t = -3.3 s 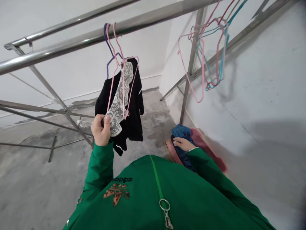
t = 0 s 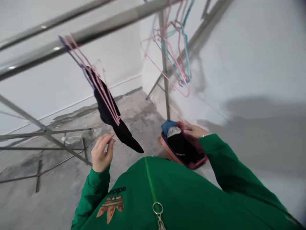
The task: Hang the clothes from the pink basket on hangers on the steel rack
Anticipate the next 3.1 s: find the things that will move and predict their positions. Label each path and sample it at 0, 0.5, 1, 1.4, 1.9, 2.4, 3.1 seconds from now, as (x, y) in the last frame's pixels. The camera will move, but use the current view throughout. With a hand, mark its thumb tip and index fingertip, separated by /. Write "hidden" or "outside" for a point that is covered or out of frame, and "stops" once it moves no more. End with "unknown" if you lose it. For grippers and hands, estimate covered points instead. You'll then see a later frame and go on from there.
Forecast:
black buttoned cardigan: (110, 112) (110, 112) (110, 112) (110, 112) (111, 119) (107, 121) (111, 142)
purple hanger: (82, 67) (82, 67) (82, 67) (82, 67) (83, 76) (85, 88) (125, 64)
pink hanger: (99, 91) (104, 92) (144, 66) (165, 58) (162, 61) stops
second pink hanger: (103, 88) (106, 90) (146, 65) (168, 57) (165, 59) stops
left hand: (112, 141)/(115, 135) (115, 146)/(119, 142) (104, 152)/(107, 149) (105, 145)/(108, 142) (107, 99)/(102, 93) (106, 120)/(104, 122) (93, 132)/(92, 133)
right hand: (182, 129)/(183, 128) (100, 94)/(103, 96) (141, 68)/(142, 69) (161, 61)/(161, 61) (154, 111)/(151, 100) (112, 109)/(110, 103) (132, 54)/(122, 65)

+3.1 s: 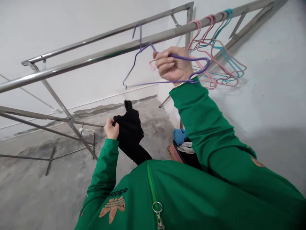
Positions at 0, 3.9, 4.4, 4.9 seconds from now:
black buttoned cardigan: (130, 134) hidden (176, 151) (130, 160)
purple hanger: (160, 67) (170, 71) stops
left hand: (115, 123)/(114, 124) (167, 154)/(164, 141) (149, 159)/(152, 132) (107, 148)/(107, 146)

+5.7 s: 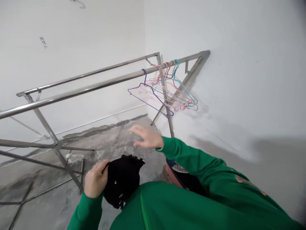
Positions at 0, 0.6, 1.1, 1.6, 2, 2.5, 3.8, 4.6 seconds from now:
black buttoned cardigan: (122, 179) (126, 175) (108, 162) (105, 160) (120, 160) (115, 155) (101, 173) (101, 173)
purple hanger: (149, 97) (147, 92) (142, 132) (109, 157) (117, 153) (123, 142) (122, 154) (103, 167)
left hand: (106, 164)/(109, 160) (111, 157)/(114, 154) (94, 139)/(96, 138) (97, 139)/(100, 138) (83, 158)/(90, 150) (95, 158)/(97, 154) (99, 148)/(99, 152) (80, 163)/(82, 163)
right hand: (133, 144)/(129, 130) (155, 101)/(153, 99) (145, 130)/(144, 129) (112, 155)/(111, 155) (116, 147)/(118, 147) (122, 136)/(124, 137) (111, 168)/(112, 157) (119, 149)/(113, 147)

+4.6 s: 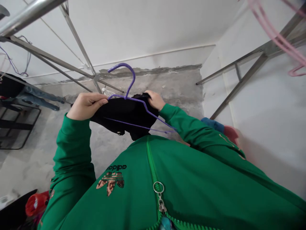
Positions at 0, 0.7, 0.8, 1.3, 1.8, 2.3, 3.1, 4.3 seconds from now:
black buttoned cardigan: (127, 115) (114, 102) (115, 104) (124, 105) (128, 109) (126, 104) (100, 116) (1, 98)
purple hanger: (129, 112) (116, 87) (117, 88) (119, 88) (125, 86) (125, 81) (74, 79) (13, 57)
left hand: (107, 101)/(109, 101) (104, 86)/(103, 89) (104, 87)/(103, 89) (109, 91)/(102, 80) (106, 104)/(105, 96) (107, 91)/(105, 92) (94, 86)/(90, 81) (105, 129)/(108, 127)
right hand: (148, 98)/(142, 94) (147, 114)/(149, 112) (146, 115)/(147, 111) (150, 91)/(149, 93) (160, 81)/(159, 81) (163, 79)/(160, 73) (145, 98)/(143, 101) (58, 80)/(63, 82)

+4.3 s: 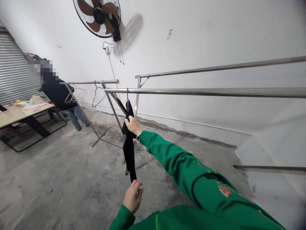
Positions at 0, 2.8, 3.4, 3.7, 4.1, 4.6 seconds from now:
black top with white lace collar: hidden hidden (299, 185) (239, 185) (258, 221) (273, 227)
black buttoned cardigan: (129, 141) (166, 143) stops
purple hanger: (128, 105) hidden (135, 99) stops
left hand: (141, 188)/(144, 187) outside (200, 122)/(199, 112) (215, 156)/(198, 143) (270, 205)/(249, 184) (230, 167)/(221, 167)

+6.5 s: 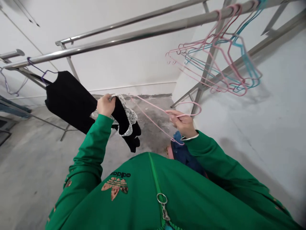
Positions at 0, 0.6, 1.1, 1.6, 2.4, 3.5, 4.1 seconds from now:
black top with white lace collar: (125, 121) (132, 128) (140, 129) (135, 125) (140, 130) (139, 122) (142, 124)
pink hanger: (160, 116) (146, 131) (148, 114) (149, 110) (136, 116) stops
left hand: (114, 97)/(113, 99) (130, 110)/(130, 109) (131, 109)/(129, 109) (128, 105)/(127, 106) (126, 115)/(127, 114) (126, 112)/(124, 113) (130, 112)/(128, 113)
right hand: (171, 116)/(165, 113) (139, 116)/(137, 119) (145, 103)/(145, 102) (142, 125)/(143, 120) (163, 114)/(161, 101) (165, 116)/(162, 114) (156, 114)/(154, 115)

